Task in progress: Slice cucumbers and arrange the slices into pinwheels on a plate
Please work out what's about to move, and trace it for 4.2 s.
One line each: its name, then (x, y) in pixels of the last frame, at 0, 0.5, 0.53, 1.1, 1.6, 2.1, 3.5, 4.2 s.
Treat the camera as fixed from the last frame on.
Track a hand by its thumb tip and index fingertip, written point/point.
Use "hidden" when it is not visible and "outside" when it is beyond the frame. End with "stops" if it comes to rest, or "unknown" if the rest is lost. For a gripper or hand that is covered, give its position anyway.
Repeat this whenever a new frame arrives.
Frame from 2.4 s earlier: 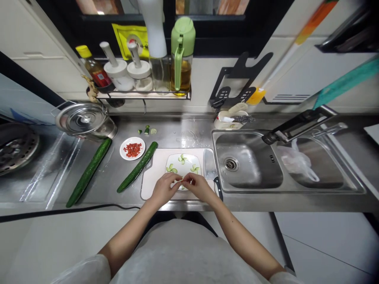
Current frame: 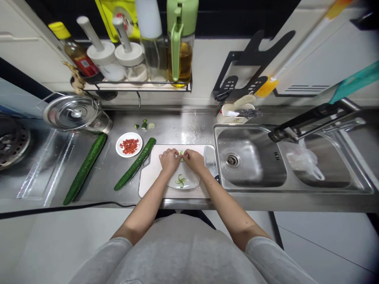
left hand: (181, 154)/(178, 155) (181, 155)/(178, 155) (181, 155)/(178, 155) (170, 154)/(169, 153) (148, 159)/(148, 158) (124, 152)/(124, 150) (132, 145)/(132, 146) (129, 142)/(128, 144)
right hand: (184, 155)/(184, 156) (184, 155)/(185, 155) (184, 154)/(185, 155) (198, 152)/(197, 153) (209, 166)/(208, 166) (207, 168)/(207, 168) (207, 171)/(207, 171) (205, 172)/(204, 172)

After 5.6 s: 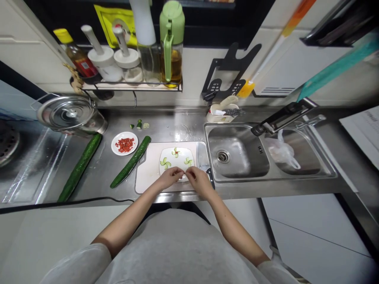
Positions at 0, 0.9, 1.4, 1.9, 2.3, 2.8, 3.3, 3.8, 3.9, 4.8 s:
small red chili piece: (184, 173) (188, 161) stops
left hand: (184, 172)/(183, 174) (186, 160)/(185, 160) (187, 160)/(186, 160) (187, 160)/(186, 160) (187, 160)/(187, 160) (174, 157)/(174, 156) (150, 166)/(150, 165) (135, 159)/(135, 158) (130, 155)/(130, 154) (130, 141)/(132, 141)
right hand: (188, 172)/(187, 174) (191, 161)/(190, 162) (191, 161)/(191, 160) (191, 160)/(192, 160) (191, 160)/(191, 160) (202, 158)/(200, 158) (209, 162)/(208, 161) (205, 159)/(204, 158) stops

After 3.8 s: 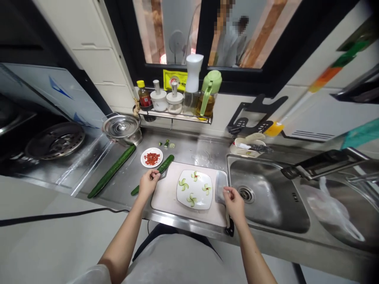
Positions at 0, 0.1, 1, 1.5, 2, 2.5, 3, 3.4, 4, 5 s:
small red chili piece: hidden hidden hidden hidden (157, 157) (180, 169) (193, 201) (198, 200) (192, 199) (191, 198)
left hand: (159, 173)/(158, 172) (155, 168)/(154, 168) (156, 156)/(157, 157) (159, 155)/(159, 157) (158, 154)/(158, 154) (181, 169)/(179, 167) (194, 201)/(192, 199) (184, 198)/(184, 196) (189, 196)/(188, 196) (190, 198)/(189, 198)
right hand: (224, 190)/(224, 189) (224, 189)/(223, 189) (224, 189)/(224, 189) (224, 190)/(224, 191) (222, 189)/(222, 189) (200, 186)/(199, 186) (194, 203)/(192, 204) (201, 200)/(199, 202) (194, 198)/(193, 201) (193, 198)/(193, 200)

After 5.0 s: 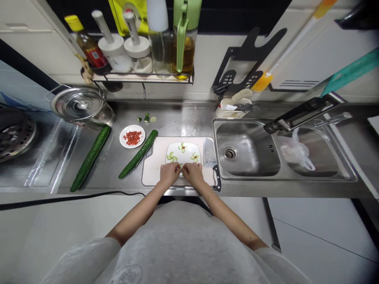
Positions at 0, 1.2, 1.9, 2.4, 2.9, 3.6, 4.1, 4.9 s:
left hand: (181, 169)/(180, 169) (173, 166)/(173, 165) (158, 161)/(157, 159) (140, 152)/(139, 151) (134, 139)/(134, 138) (133, 134)/(134, 135) (133, 133)/(132, 135) (128, 133)/(130, 140)
right hand: (183, 168)/(184, 170) (194, 168)/(192, 169) (210, 163)/(209, 164) (211, 162)/(210, 164) (210, 161)/(210, 162) (211, 161)/(211, 163) (209, 161)/(210, 163) (207, 162)/(207, 163)

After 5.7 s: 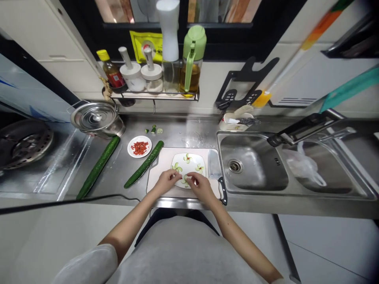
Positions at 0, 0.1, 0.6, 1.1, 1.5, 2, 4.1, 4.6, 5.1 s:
small red chili piece: (181, 176) (184, 180) (184, 183) (181, 167) (177, 168) (176, 168) (177, 169) stops
left hand: (182, 175)/(180, 179) (184, 179)/(182, 184) (184, 182)/(182, 186) (167, 163)/(168, 164) (173, 166)/(173, 166) (175, 166)/(174, 166) (167, 175)/(165, 173) (171, 178)/(172, 173) (173, 181)/(171, 175)
right hand: (188, 178)/(187, 176) (186, 181)/(185, 180) (186, 184)/(184, 186) (184, 168)/(183, 170) (179, 167)/(179, 169) (179, 166)/(179, 169) (215, 181)/(215, 179) (205, 180)/(204, 177) (207, 183)/(209, 180)

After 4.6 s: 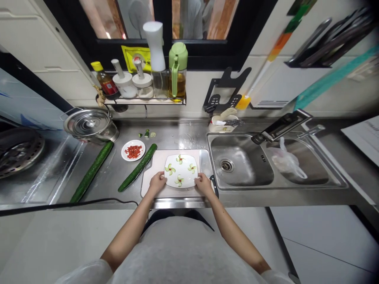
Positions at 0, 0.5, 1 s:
white square plate with cucumber pinwheels: (181, 170) (181, 171) (182, 179)
small red chili piece: (192, 168) (194, 168) (196, 175)
small red chili piece: (179, 181) (181, 183) (181, 193)
small red chili piece: (170, 170) (169, 171) (168, 178)
left hand: (165, 179)/(165, 174) (166, 180)/(164, 175) (165, 190)/(162, 184)
right hand: (197, 178)/(196, 176) (199, 180)/(200, 177) (200, 188)/(203, 185)

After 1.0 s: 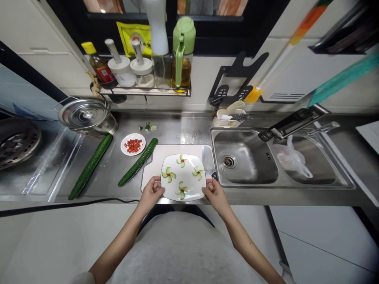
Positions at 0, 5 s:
left hand: (165, 187)/(162, 181) (185, 178)/(186, 176)

